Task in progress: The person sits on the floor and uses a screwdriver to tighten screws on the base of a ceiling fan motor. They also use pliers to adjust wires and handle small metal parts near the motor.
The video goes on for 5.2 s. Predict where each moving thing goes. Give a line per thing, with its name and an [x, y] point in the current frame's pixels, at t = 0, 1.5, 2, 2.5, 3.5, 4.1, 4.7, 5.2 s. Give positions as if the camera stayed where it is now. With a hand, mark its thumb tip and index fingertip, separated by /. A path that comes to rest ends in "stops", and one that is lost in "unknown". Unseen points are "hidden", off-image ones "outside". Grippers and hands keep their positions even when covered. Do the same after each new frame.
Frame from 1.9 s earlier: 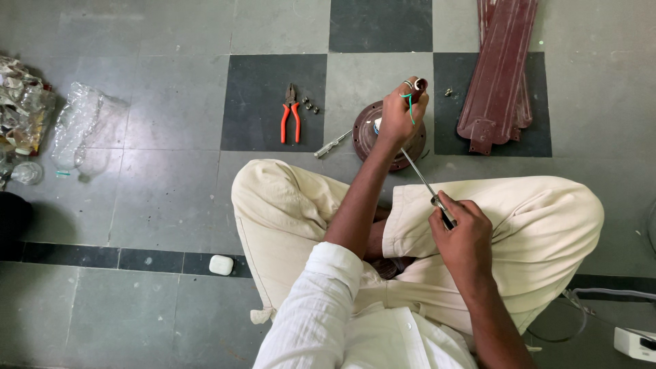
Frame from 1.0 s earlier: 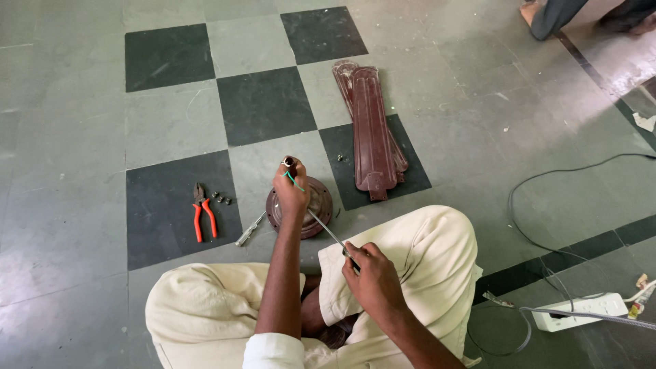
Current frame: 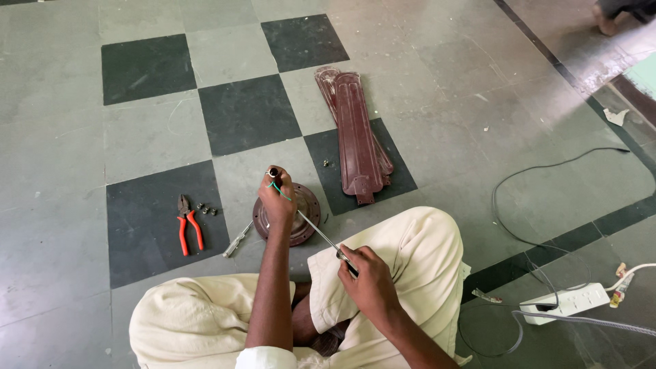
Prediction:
long screwdriver with clear handle: [334, 247] [332, 242] [334, 253] [335, 264] [335, 259] [332, 258] [326, 239] [332, 253]
right hand: [341, 264]/[342, 245] [338, 255]/[339, 237] [344, 270]/[343, 251] [346, 281]/[344, 261] [345, 275]/[344, 258] [341, 276]/[341, 258] [334, 252]/[332, 236] [341, 267]/[339, 250]

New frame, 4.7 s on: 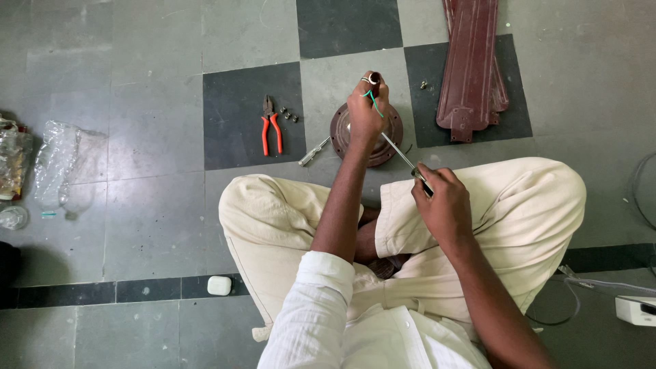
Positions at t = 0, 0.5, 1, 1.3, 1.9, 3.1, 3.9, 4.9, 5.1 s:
long screwdriver with clear handle: [411, 166] [414, 183] [410, 185] [412, 182] [413, 164] [425, 176] [433, 140] [424, 143] [417, 151]
left hand: [381, 82]/[380, 88] [383, 83]/[381, 88] [384, 85]/[381, 92] [385, 85]/[383, 91] [377, 83]/[378, 87] [355, 174]/[350, 165] [355, 174]/[349, 168] [359, 174]/[352, 167] [362, 179]/[356, 170]
right hand: [416, 182]/[420, 164] [420, 201]/[423, 182] [417, 203]/[420, 187] [418, 203]/[423, 184] [419, 180]/[421, 163] [437, 183]/[447, 169] [427, 136]/[430, 135] [414, 140]/[417, 138] [410, 148]/[414, 146]

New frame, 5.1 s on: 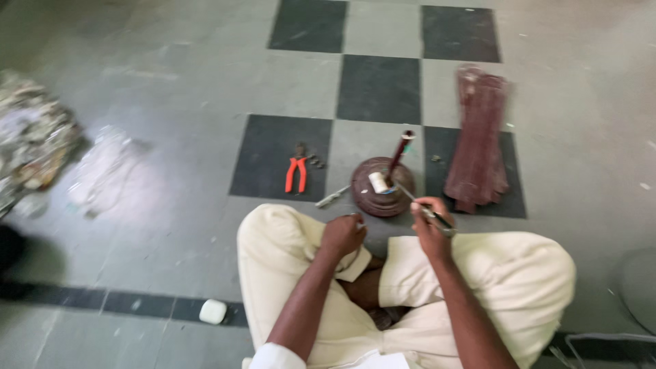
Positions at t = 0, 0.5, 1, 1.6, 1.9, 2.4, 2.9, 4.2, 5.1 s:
left hand: [367, 230]/[362, 222] [424, 254]/[426, 251] [424, 254]/[425, 251] stops

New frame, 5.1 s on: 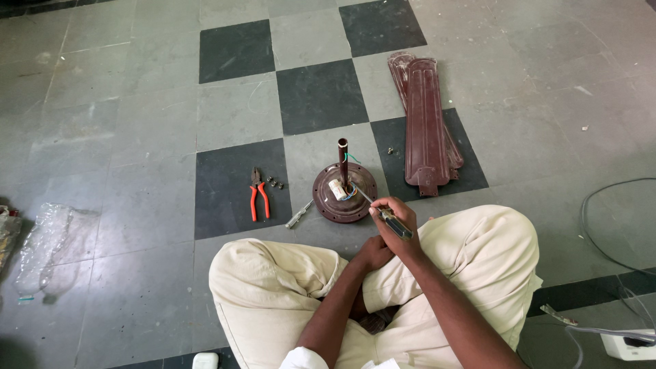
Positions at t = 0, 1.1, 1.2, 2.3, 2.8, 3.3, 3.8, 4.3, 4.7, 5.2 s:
long screwdriver with clear handle: [380, 209] [379, 211] [380, 211] [380, 209] [379, 210] [379, 210] [380, 211] [389, 203] [407, 167] [397, 180]
left hand: [396, 248]/[394, 243] [396, 247]/[394, 243] [396, 248]/[393, 243] [396, 247]/[395, 243] [396, 248]/[393, 245] [395, 249]/[394, 246] [397, 249]/[394, 245] [399, 246]/[400, 253] [405, 244]/[398, 262] [404, 246]/[395, 265]
right hand: [371, 209]/[376, 205] [372, 209]/[375, 205] [372, 209]/[375, 205] [371, 209]/[374, 205] [371, 210]/[374, 206] [371, 211]/[375, 206] [370, 211]/[374, 207] [380, 200]/[385, 199] [393, 163]/[402, 173] [384, 174]/[393, 187]

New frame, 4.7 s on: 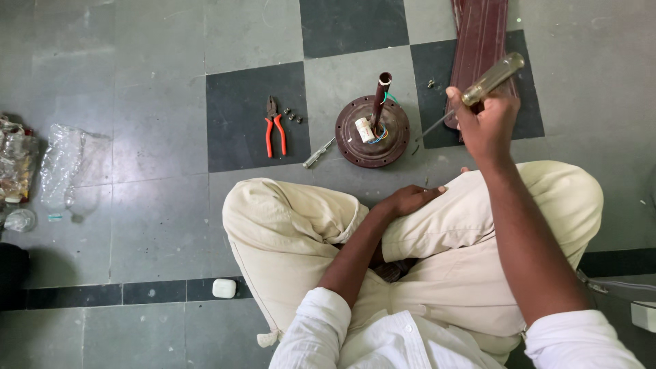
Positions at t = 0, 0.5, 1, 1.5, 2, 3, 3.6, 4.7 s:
long screwdriver with clear handle: [466, 99] [449, 116] [440, 119] [447, 117] [444, 117] [446, 121] [447, 120] [442, 126]
left hand: [444, 190]/[432, 206] [442, 192]/[428, 209] [441, 192]/[428, 206] [438, 192]/[428, 206] [438, 192]/[430, 205] [439, 193]/[427, 207] [423, 181]/[409, 172] [360, 166]/[362, 165]
right hand: [448, 93]/[457, 107] [433, 107]/[442, 124] [426, 111]/[436, 128] [433, 106]/[439, 122] [430, 106]/[437, 121] [431, 108]/[434, 129] [436, 107]/[438, 123] [430, 112]/[434, 133]

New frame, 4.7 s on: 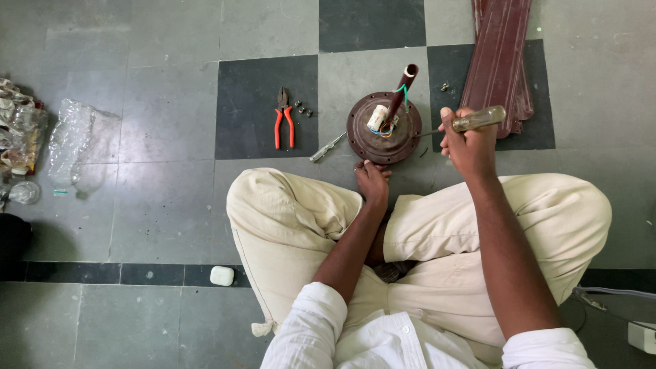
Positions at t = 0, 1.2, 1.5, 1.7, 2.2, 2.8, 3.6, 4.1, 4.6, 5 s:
long screwdriver with clear handle: [454, 126] [463, 119] [454, 128] [463, 123] [470, 118] [467, 118] [458, 123] [472, 119] [469, 121] [455, 123]
left hand: [367, 161]/[369, 160] [375, 159]/[370, 157] stops
right hand: [443, 111]/[445, 133] [452, 107]/[451, 121] [440, 116]/[442, 138] [451, 110]/[451, 130] [461, 102]/[457, 124] [457, 102]/[455, 120] [446, 107]/[444, 131] [463, 101]/[459, 123] [458, 104]/[455, 126] [443, 108]/[441, 130]

